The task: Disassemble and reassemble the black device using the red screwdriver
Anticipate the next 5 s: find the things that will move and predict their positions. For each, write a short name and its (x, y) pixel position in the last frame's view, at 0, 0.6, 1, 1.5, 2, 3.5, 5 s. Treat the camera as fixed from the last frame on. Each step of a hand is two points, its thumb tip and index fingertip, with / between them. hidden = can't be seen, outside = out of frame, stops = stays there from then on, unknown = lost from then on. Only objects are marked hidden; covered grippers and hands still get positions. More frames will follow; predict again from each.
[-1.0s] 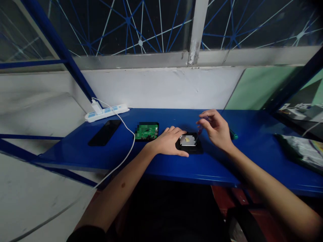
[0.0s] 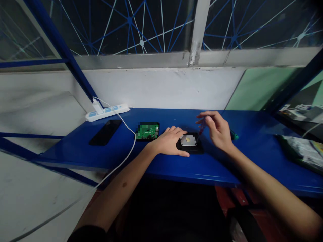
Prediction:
red screwdriver: (201, 129) (202, 130) (202, 129) (198, 122) (192, 123) (185, 129) (185, 131)
left hand: (191, 157)/(191, 134) (190, 158)/(190, 134) (190, 157)/(190, 134) (189, 152)/(188, 130) (179, 131)/(179, 127) (188, 158)/(186, 134) (189, 160)/(187, 132)
right hand: (207, 118)/(201, 116) (206, 118)/(200, 116) (205, 119)/(201, 111) (207, 115)/(206, 111) (199, 119)/(201, 117) (185, 118)/(184, 113) (185, 120)/(184, 114)

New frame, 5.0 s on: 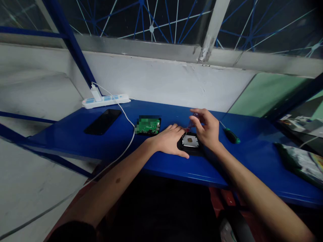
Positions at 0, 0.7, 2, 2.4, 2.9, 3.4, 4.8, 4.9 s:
right hand: (190, 117)/(190, 112) (192, 114)/(191, 110) (196, 112)/(189, 111) (195, 113)/(193, 110) (193, 114)/(192, 111) (194, 113)/(191, 111) (192, 117)/(192, 115) (192, 116)/(191, 113)

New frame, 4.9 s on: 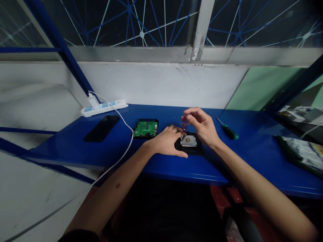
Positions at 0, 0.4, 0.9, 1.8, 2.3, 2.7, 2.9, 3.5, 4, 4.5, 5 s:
red screwdriver: (184, 128) (184, 128) (184, 128) (185, 128) (185, 128) (190, 120) (189, 117) (188, 116) (206, 130) (205, 135) hidden
left hand: (187, 158)/(186, 137) (187, 158)/(186, 137) (187, 158)/(187, 137) (187, 158)/(187, 138) (188, 158)/(187, 132) (181, 138)/(182, 125) (170, 125)/(173, 122) (173, 127)/(173, 129) (170, 126)/(172, 126) (173, 125)/(175, 123) (177, 133)/(182, 130)
right hand: (186, 116)/(185, 113) (185, 118)/(186, 115) (184, 118)/(186, 115) (185, 117)/(186, 113) (188, 115)/(185, 109) (198, 109)/(196, 104) (199, 108)/(198, 104) (199, 108)/(199, 104) (201, 117)/(202, 115) (196, 121)/(197, 117) (189, 149)/(188, 135)

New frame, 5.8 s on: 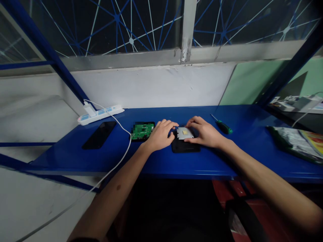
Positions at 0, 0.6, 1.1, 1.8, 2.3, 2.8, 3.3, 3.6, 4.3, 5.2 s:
left hand: (171, 133)/(179, 128) (181, 138)/(180, 125) (180, 135)/(179, 123) (179, 135)/(179, 123) (179, 135)/(179, 122) (183, 140)/(180, 128) (189, 140)/(184, 122) (189, 141)/(185, 122) (182, 136)/(181, 122) (179, 136)/(179, 122)
right hand: (185, 141)/(185, 129) (185, 139)/(184, 126) (186, 138)/(184, 121) (187, 137)/(184, 122) (186, 136)/(186, 123) (182, 144)/(179, 125) (184, 148)/(181, 121) (182, 144)/(180, 125) (186, 137)/(182, 121) (188, 135)/(184, 121)

